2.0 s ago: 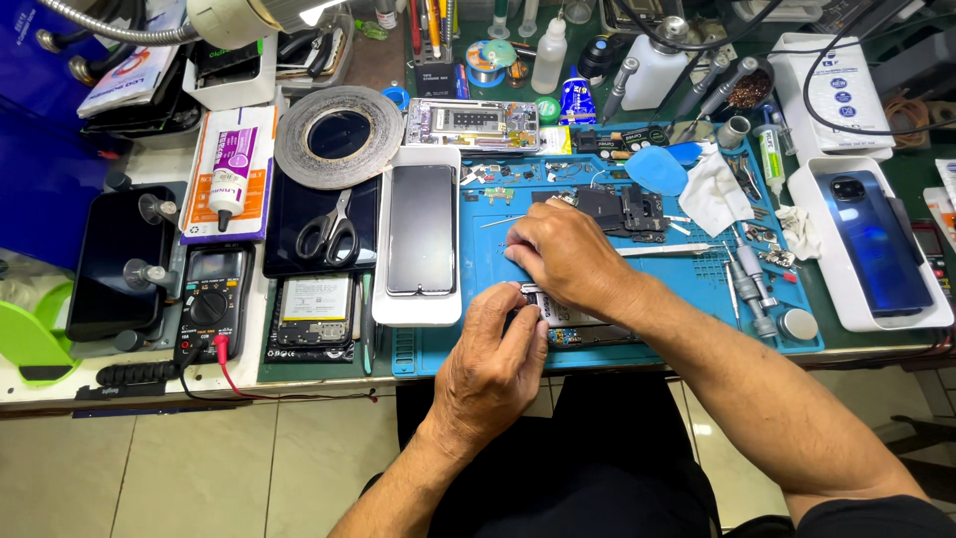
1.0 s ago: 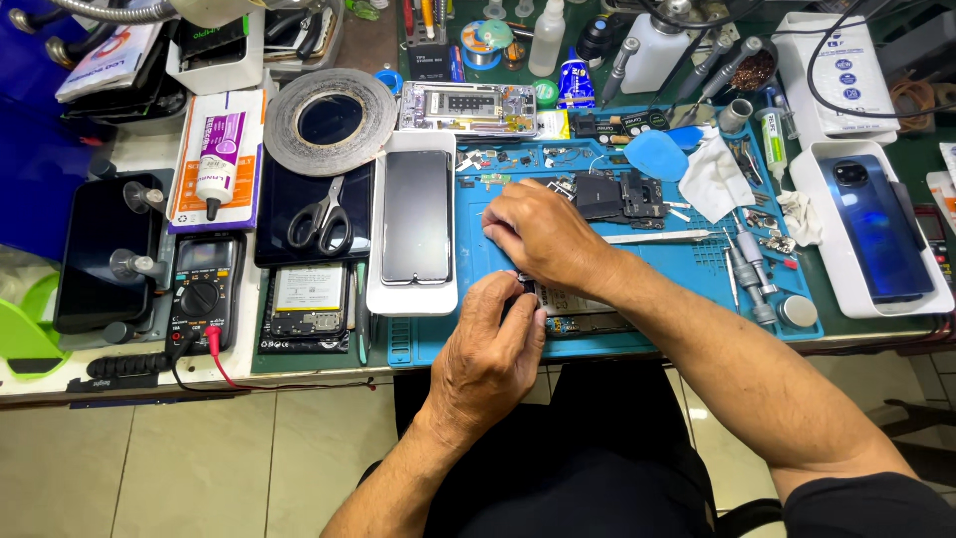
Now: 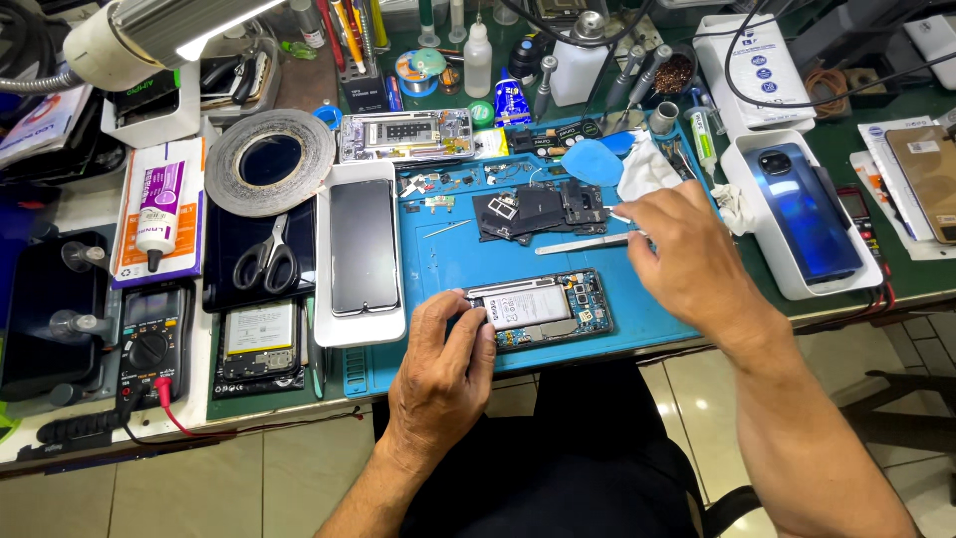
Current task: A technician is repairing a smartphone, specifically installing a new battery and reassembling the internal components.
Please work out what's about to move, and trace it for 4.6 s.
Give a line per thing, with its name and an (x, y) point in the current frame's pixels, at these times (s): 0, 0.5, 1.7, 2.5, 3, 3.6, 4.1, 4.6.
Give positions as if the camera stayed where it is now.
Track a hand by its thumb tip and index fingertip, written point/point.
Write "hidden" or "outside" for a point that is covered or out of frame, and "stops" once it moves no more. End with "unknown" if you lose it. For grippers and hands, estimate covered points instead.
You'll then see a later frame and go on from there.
metal tweezers: (583, 244) (590, 211) (572, 243) stops
left hand: (487, 324)/(482, 310) (485, 323)/(482, 309) (507, 349)/(483, 275) (500, 345)/(473, 272) (503, 345)/(480, 281) (556, 380)/(526, 310) (589, 371)/(558, 300) (580, 356)/(561, 295)
right hand: (635, 226)/(615, 204) (621, 237)/(605, 212) (583, 282)/(573, 263) (575, 280)/(576, 283) (573, 278)/(575, 284) (576, 280)/(577, 283) (586, 278)/(582, 276) (608, 288)/(573, 279)

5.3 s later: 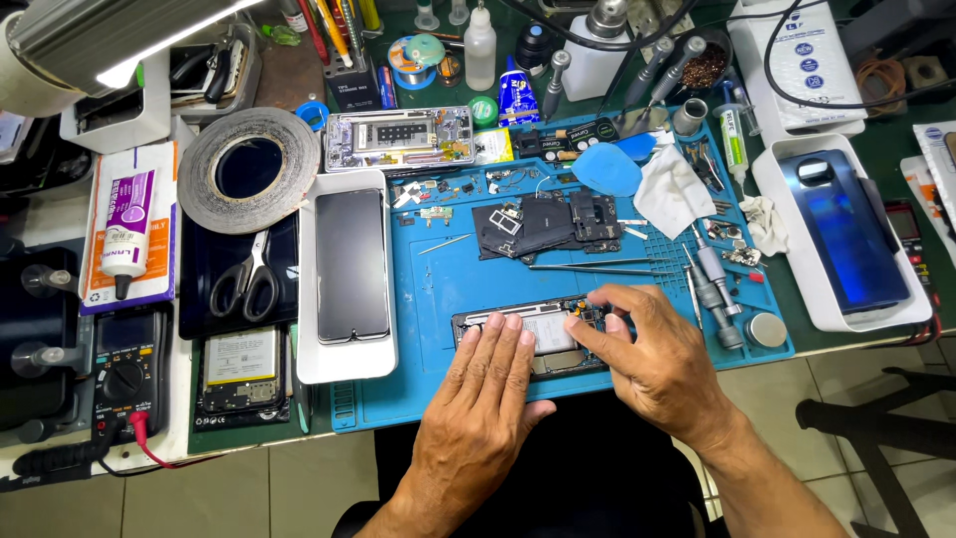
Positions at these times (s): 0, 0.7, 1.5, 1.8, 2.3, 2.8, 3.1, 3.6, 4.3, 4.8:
right hand: (609, 324)/(570, 317) (612, 321)/(568, 315) (650, 239)/(651, 210) (650, 237)/(659, 233) (644, 227)/(659, 225) (644, 235)/(660, 227) (652, 221)/(668, 207) (640, 230)/(663, 232) (643, 218)/(658, 220) (642, 228)/(664, 215)

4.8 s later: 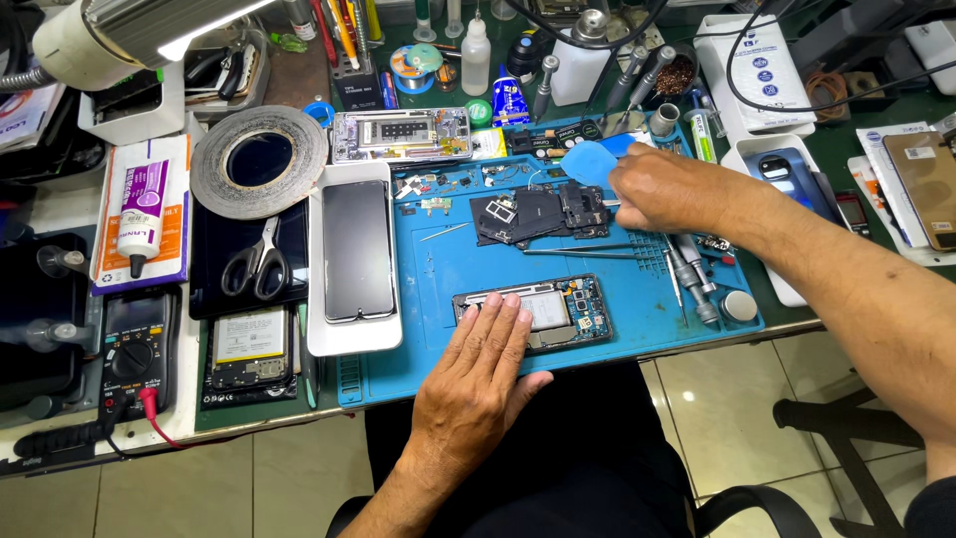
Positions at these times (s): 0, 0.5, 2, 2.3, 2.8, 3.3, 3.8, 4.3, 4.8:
thin white stick: (611, 202) (643, 170) (609, 175) stops
thin white stick: hidden (638, 179) (611, 192) stops
left hand: (554, 372)/(527, 311) (554, 374)/(527, 312) (554, 372)/(527, 310) (570, 387)/(525, 311) (613, 386)/(560, 295) (608, 361)/(566, 289) (607, 354)/(568, 279) stops
right hand: (623, 220)/(643, 208) (667, 197)/(695, 194) (666, 177)/(658, 180) (645, 266)/(625, 255) (641, 282)/(598, 278) (626, 275)/(579, 272) stops

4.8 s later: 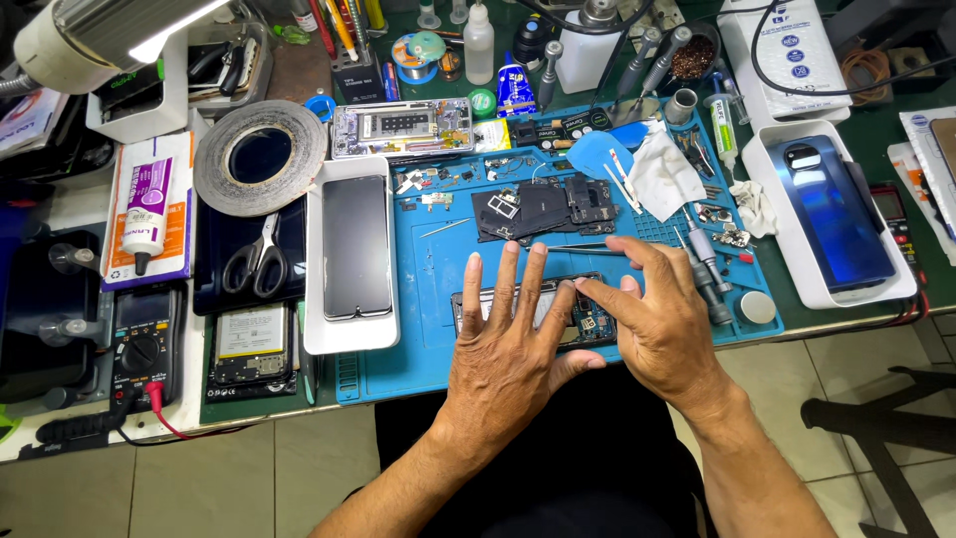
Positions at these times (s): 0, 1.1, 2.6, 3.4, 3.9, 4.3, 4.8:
left hand: (611, 363)/(572, 275) (581, 385)/(528, 282) (562, 353)/(522, 300) (557, 350)/(520, 306) stops
right hand: (631, 280)/(580, 275) (692, 271)/(800, 202) (623, 273)/(578, 279) (615, 268)/(572, 281) (618, 260)/(578, 267) (598, 232)/(589, 201) (572, 232)/(568, 194)

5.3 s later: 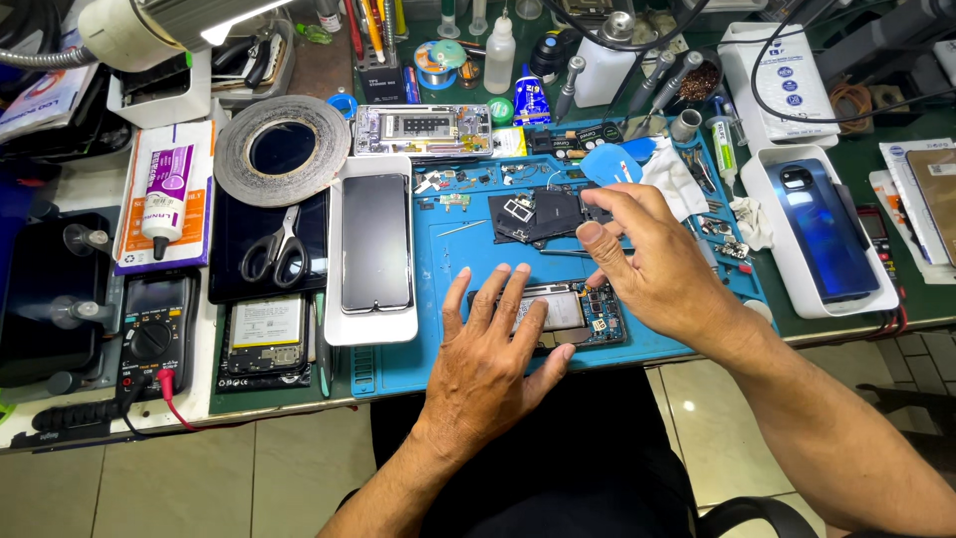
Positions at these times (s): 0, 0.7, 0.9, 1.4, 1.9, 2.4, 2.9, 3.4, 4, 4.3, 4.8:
left hand: (570, 345)/(539, 306) (567, 341)/(541, 307) (567, 341)/(541, 306) (597, 371)/(569, 298) (628, 368)/(594, 286) (631, 360)/(588, 284) (635, 353)/(583, 291) (630, 365)/(580, 286) (576, 356)/(526, 302) (563, 355)/(512, 310) (555, 352)/(507, 315)
right hand: (586, 233)/(581, 196) (558, 209)/(553, 203) (565, 203)/(557, 202) (649, 273)/(633, 246) (650, 299)/(634, 281) (654, 300)/(636, 284) (653, 298)/(635, 284) (651, 297)/(632, 284) (624, 273)/(618, 249) (500, 219)/(494, 197) (456, 204)/(462, 195)

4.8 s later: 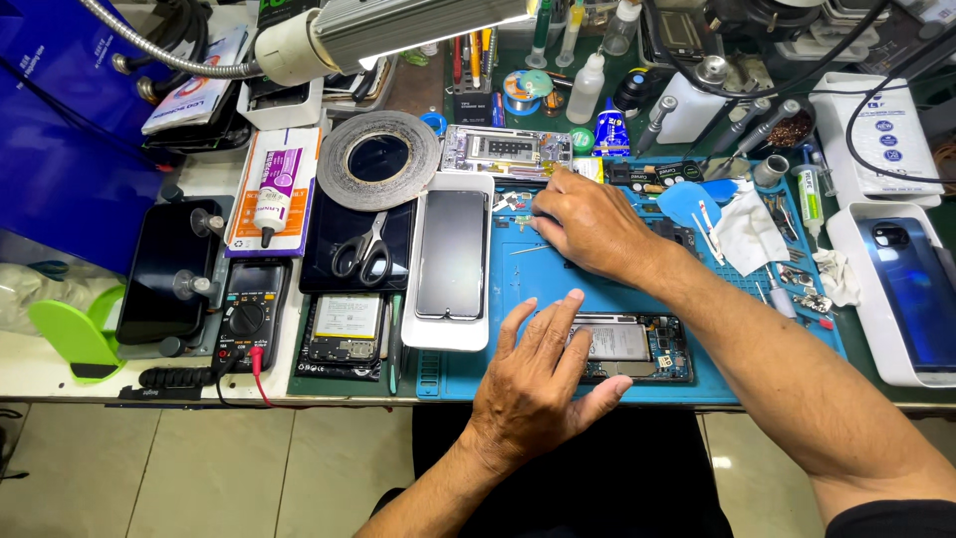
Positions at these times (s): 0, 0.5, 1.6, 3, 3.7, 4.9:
left hand: (632, 381)/(584, 337) (631, 375)/(584, 337) (628, 368)/(586, 331) (602, 354)/(594, 325) (601, 351)/(593, 323) (598, 407)/(546, 351)
right hand: (534, 224)/(540, 216) (539, 224)/(546, 221) (541, 204)/(546, 210) (783, 365)/(806, 372) (797, 367)/(820, 369) (703, 361)/(661, 340)

